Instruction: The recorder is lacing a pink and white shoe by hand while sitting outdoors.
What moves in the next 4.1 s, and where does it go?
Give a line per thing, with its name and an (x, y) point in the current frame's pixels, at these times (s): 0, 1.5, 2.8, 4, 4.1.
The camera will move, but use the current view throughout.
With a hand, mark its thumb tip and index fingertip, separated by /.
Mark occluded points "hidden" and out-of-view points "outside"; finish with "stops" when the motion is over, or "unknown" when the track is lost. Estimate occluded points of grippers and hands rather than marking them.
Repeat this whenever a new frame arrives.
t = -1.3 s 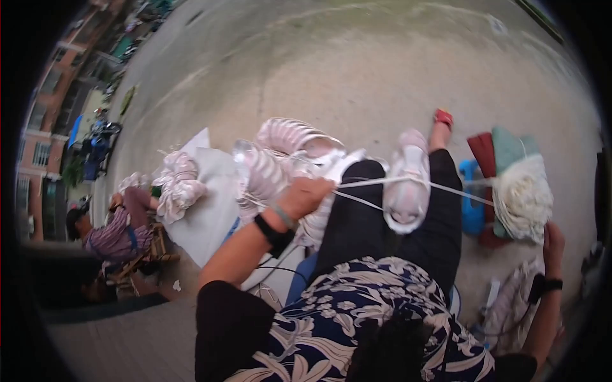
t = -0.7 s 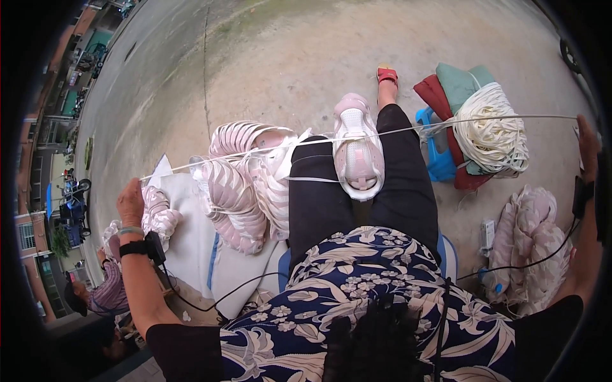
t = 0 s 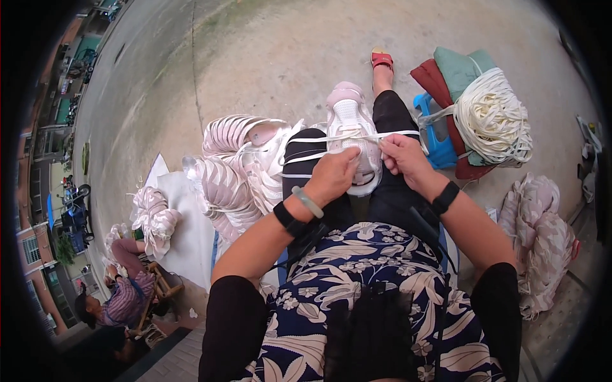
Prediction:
white shoelace: (358, 137) (357, 127) (337, 129) stops
left hand: (356, 164)/(360, 156) (356, 154)/(359, 132) (322, 134)/(321, 138) (331, 128)/(329, 121) (330, 129)/(328, 122)
right hand: (381, 142)/(381, 149) (372, 131)/(372, 128) (357, 146)/(349, 136) (353, 144)/(347, 131) (351, 144)/(346, 132)

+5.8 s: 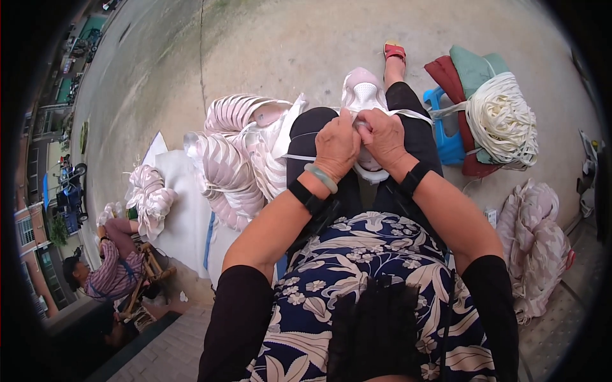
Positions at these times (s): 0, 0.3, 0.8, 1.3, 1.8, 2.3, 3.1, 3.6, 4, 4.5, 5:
white shoelace: (361, 115) (360, 115) (362, 114) (376, 120) (370, 118) (367, 117) (367, 118) (366, 119) (381, 117) (380, 117) (376, 114)
left hand: (355, 129)/(349, 120) (354, 129)/(351, 118) (354, 127)/(356, 111) (354, 133)/(353, 115) (346, 114)/(338, 106) (352, 115)/(350, 115) (352, 130)/(345, 121) (347, 131)/(341, 122) (373, 122)/(372, 120) (375, 124)/(371, 124) (369, 122)/(366, 122)
right hand: (360, 129)/(361, 121) (358, 126)/(360, 119) (360, 121)/(364, 122) (500, 204)/(503, 206) (435, 153)/(435, 145) (395, 135)/(393, 129) (375, 144)/(389, 119) (376, 144)/(388, 115) (382, 138)/(390, 122) (380, 134)/(384, 124) (381, 134)/(383, 121)

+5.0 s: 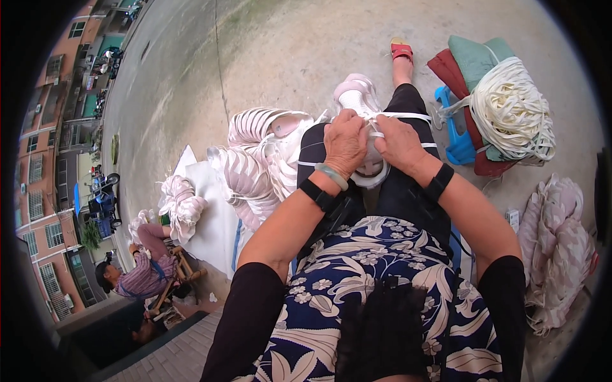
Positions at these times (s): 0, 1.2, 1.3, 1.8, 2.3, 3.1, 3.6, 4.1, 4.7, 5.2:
white shoelace: (371, 120) (363, 125) (364, 126) (362, 127) (365, 123) (356, 131) (367, 127) (371, 127) (356, 127) (357, 133)
left hand: (364, 129)/(361, 129) (343, 147)/(342, 141) (309, 170)/(308, 164) (284, 189)/(282, 187) (349, 144)/(341, 146) (308, 181)/(302, 182) (360, 139)/(355, 132) (364, 128)/(367, 122) (251, 179)/(252, 159) (202, 205)/(202, 206)
right hand: (378, 140)/(379, 126) (377, 147)/(380, 130) (378, 146)/(380, 129) (385, 122)/(396, 118) (393, 113)/(391, 112) (375, 130)/(380, 128) (375, 171)/(380, 169) (377, 164)/(379, 163) (478, 147)/(480, 147) unknown

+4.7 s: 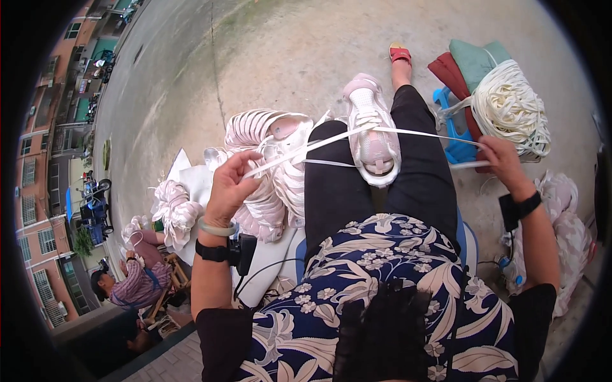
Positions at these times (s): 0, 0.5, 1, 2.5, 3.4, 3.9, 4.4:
left hand: (259, 180)/(260, 159) (202, 210)/(201, 211) (295, 180)/(300, 190) (347, 136)/(349, 139) (355, 128)/(351, 134) (365, 151)/(356, 129) (356, 146)/(356, 136)

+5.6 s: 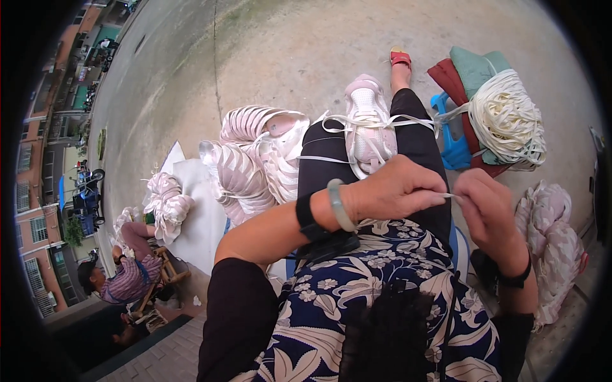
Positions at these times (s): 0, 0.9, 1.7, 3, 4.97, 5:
left hand: (438, 199)/(437, 196) (363, 146)/(362, 143) (368, 140)/(368, 136) (369, 138)/(368, 132) (357, 147)/(349, 132) (356, 149)/(348, 133)
right hand: (463, 198)/(463, 193) (390, 147)/(386, 137) (388, 142)/(386, 131) (389, 133)/(385, 124) (485, 177)/(487, 161) (471, 170)/(473, 151)

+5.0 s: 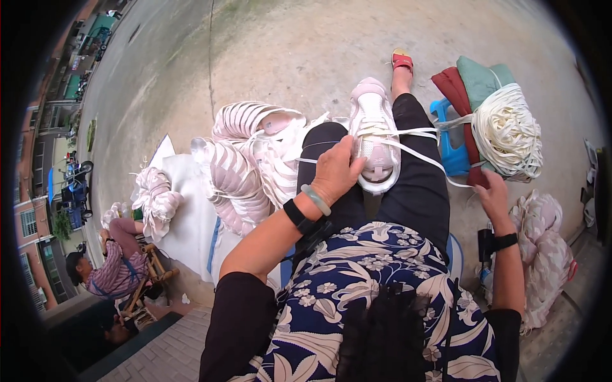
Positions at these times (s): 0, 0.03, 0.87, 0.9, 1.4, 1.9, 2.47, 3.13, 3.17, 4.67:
pink and white shoe: (375, 136) (373, 136) (377, 134) (377, 135) (378, 133) (374, 132) (374, 127) (387, 141) (386, 142) (373, 135)
white shoelace: (381, 136) (379, 136) (381, 134) (382, 134) (383, 132) (388, 138) (394, 133) (362, 148) (362, 150) (377, 127)
left hand: (359, 154)/(352, 138) (358, 156)/(351, 139) (358, 152)/(354, 130) (358, 152)/(354, 130) (367, 153)/(365, 129) (385, 144)/(381, 143) (394, 142)/(388, 136) (249, 197)/(248, 196) (254, 195)/(252, 194) (365, 165)/(363, 165)
right hand: (481, 187)/(485, 172) (469, 181)/(473, 162) (398, 151)/(399, 137) (400, 149)/(401, 138) (395, 159)/(408, 136) (393, 156)/(395, 133) (400, 147)/(398, 127) (409, 158)/(412, 131) (405, 157)/(409, 128) (390, 119)/(388, 119)

